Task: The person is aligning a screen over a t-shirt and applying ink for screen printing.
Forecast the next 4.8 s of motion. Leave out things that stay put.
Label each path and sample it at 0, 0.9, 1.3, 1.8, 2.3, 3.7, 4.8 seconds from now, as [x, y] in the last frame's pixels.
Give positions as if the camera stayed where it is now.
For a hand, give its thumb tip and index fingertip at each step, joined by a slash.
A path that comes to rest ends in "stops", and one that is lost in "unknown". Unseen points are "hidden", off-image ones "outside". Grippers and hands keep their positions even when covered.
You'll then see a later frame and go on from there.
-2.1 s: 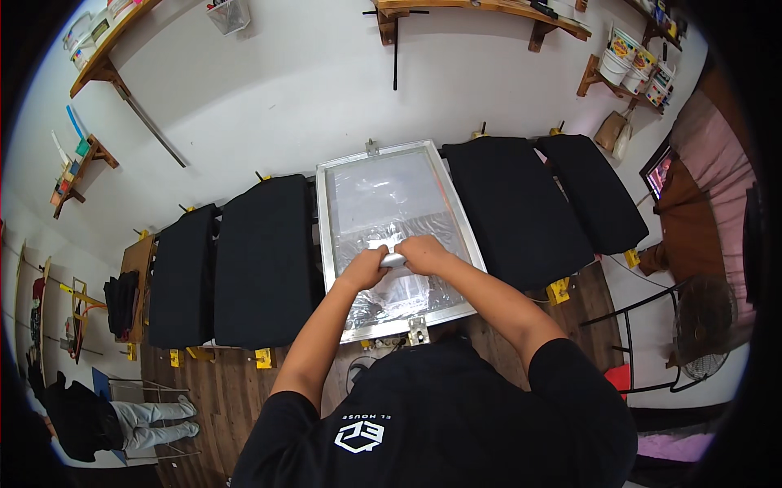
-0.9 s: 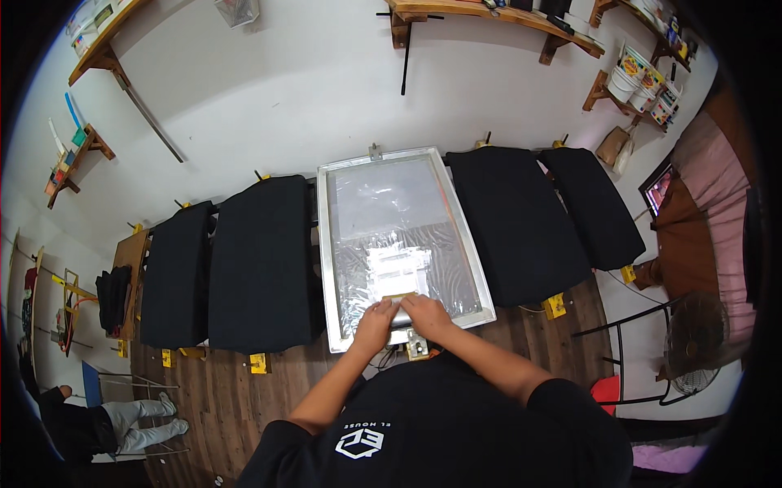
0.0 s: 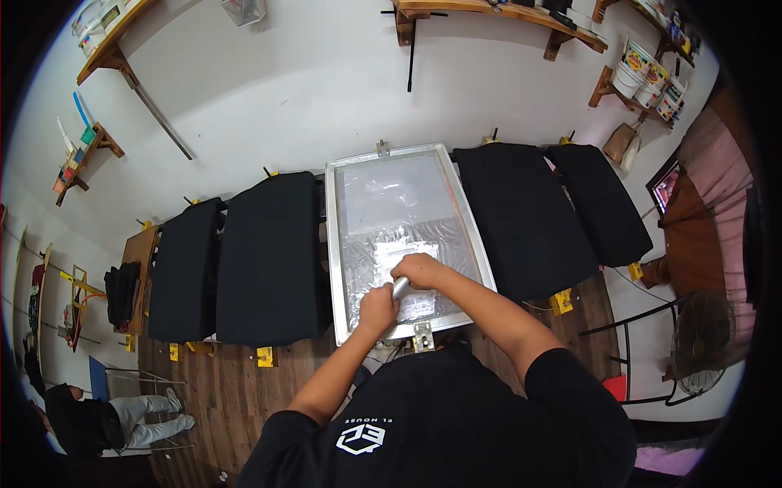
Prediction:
aluminum squeegee with yellow blade: [400, 287] [405, 278] [411, 308] [403, 270] [413, 317] [401, 270] [405, 281]
left hand: [395, 300]/[390, 293] [392, 285]/[402, 275] [399, 311]/[406, 303] [393, 275]/[397, 270] [401, 319]/[407, 310] [394, 279]/[396, 273] [395, 289]/[398, 280]
right hand: [411, 280]/[400, 280] [417, 281]/[410, 273] [424, 308]/[416, 301] [415, 271]/[409, 267] [423, 319]/[418, 310] [417, 276]/[411, 270] [418, 287]/[413, 280]

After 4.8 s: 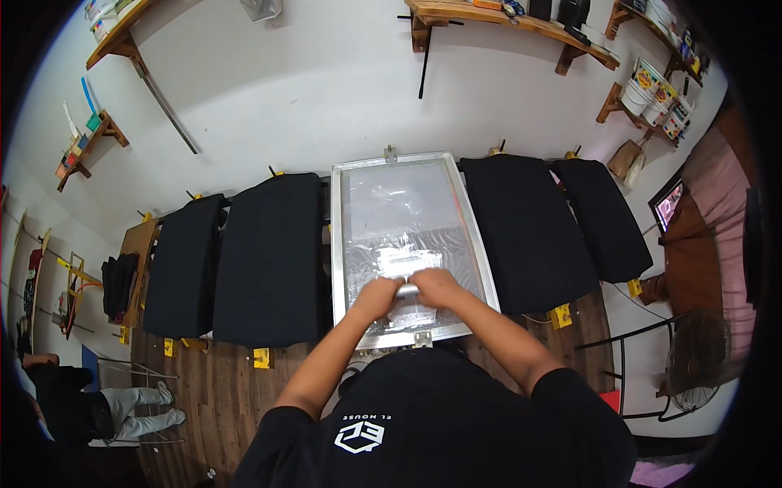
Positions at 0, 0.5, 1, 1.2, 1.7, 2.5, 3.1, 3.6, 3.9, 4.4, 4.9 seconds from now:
aluminum squeegee with yellow blade: [407, 289] [408, 307] [410, 317] [405, 276] [407, 265] [410, 289] [413, 312] [411, 313] [404, 270] [403, 287] [413, 311]
left hand: [397, 297]/[400, 288] [395, 313]/[404, 296] [400, 324]/[402, 313] [398, 286]/[398, 276] [394, 273]/[399, 266] [396, 291]/[401, 284] [401, 312]/[407, 299] [399, 317]/[403, 308] [392, 280]/[396, 270] [391, 292]/[399, 282] [397, 313]/[404, 304]
right hand: [420, 296]/[415, 288] [421, 312]/[412, 298] [423, 321]/[418, 312] [419, 285]/[415, 278] [417, 272]/[413, 265] [421, 296]/[417, 286] [423, 318]/[416, 301] [424, 319]/[420, 311] [417, 278]/[413, 272] [418, 292]/[414, 286] [426, 314]/[421, 308]

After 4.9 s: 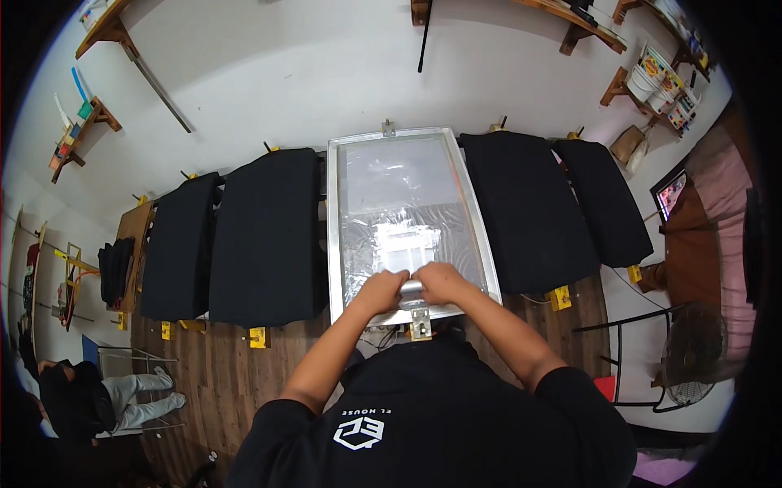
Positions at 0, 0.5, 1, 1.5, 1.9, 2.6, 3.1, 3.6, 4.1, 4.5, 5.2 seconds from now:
aluminum squeegee with yellow blade: [412, 287] [408, 269] [414, 309] [407, 246] [407, 255] [413, 308] stops
left hand: [396, 289]/[402, 279] [395, 271]/[404, 261] [401, 311]/[408, 301] [393, 254]/[400, 244] [393, 262]/[400, 252] [403, 313]/[407, 299] [404, 328]/[408, 305] [360, 311]/[354, 311] [310, 323]/[317, 330] [321, 386]/[320, 397] [319, 374]/[316, 377]
right hand: [425, 291]/[420, 284] [420, 276]/[412, 260] [426, 313]/[419, 298] [419, 254]/[415, 248] [419, 261]/[414, 254] [425, 315]/[418, 298] [429, 328]/[416, 302] [444, 327]/[443, 304] [419, 333]/[418, 340] stops

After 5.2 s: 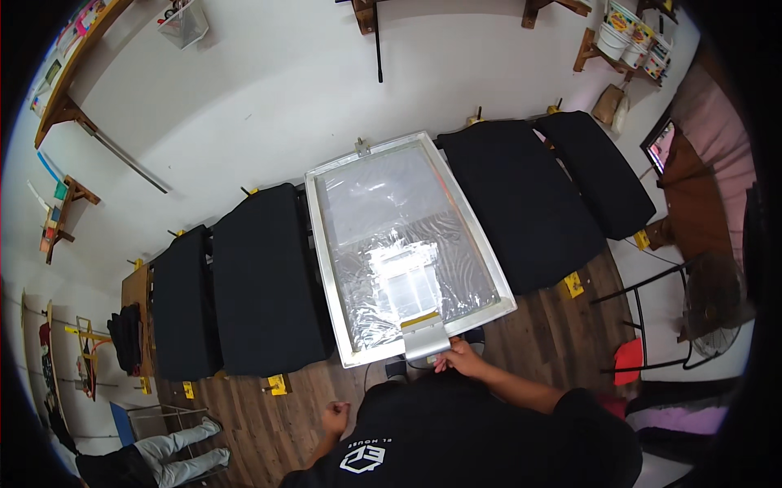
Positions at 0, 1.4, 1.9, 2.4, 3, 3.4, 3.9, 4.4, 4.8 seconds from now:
left hand: [345, 404]/[344, 406] [263, 371]/[273, 372] [266, 369]/[275, 370] stops
right hand: [439, 354]/[434, 361] [450, 344]/[443, 346] stops

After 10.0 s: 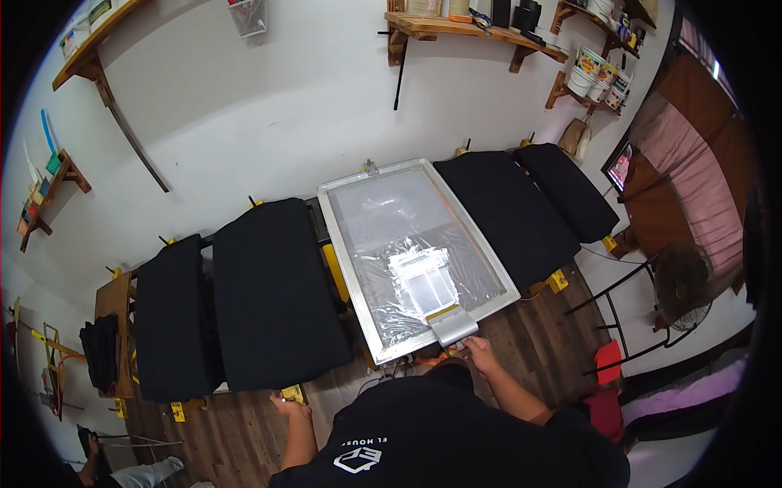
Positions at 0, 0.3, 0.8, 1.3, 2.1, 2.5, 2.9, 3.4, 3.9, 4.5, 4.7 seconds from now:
aluminum squeegee with yellow blade: [451, 326] [451, 326] [451, 326] [451, 326] [451, 326] [451, 326] [451, 326] [441, 321] [425, 303] [412, 274] [414, 276]
left hand: [269, 392]/[281, 386] [270, 391]/[282, 383] [268, 392]/[278, 384] [269, 392]/[279, 387] [268, 390]/[280, 387] [268, 390]/[279, 389] [296, 405]/[310, 406] [438, 341]/[424, 318] [425, 305]/[421, 299] [413, 282]/[408, 272] [413, 283]/[408, 272]
right hand: [463, 339]/[457, 342] [463, 339]/[456, 342] [463, 339]/[456, 341] [463, 338]/[456, 340] [463, 338]/[456, 339] [464, 338]/[457, 343] [469, 343]/[480, 333] [461, 327]/[467, 307] [442, 303]/[434, 295] [428, 278]/[421, 271] [429, 278]/[422, 271]

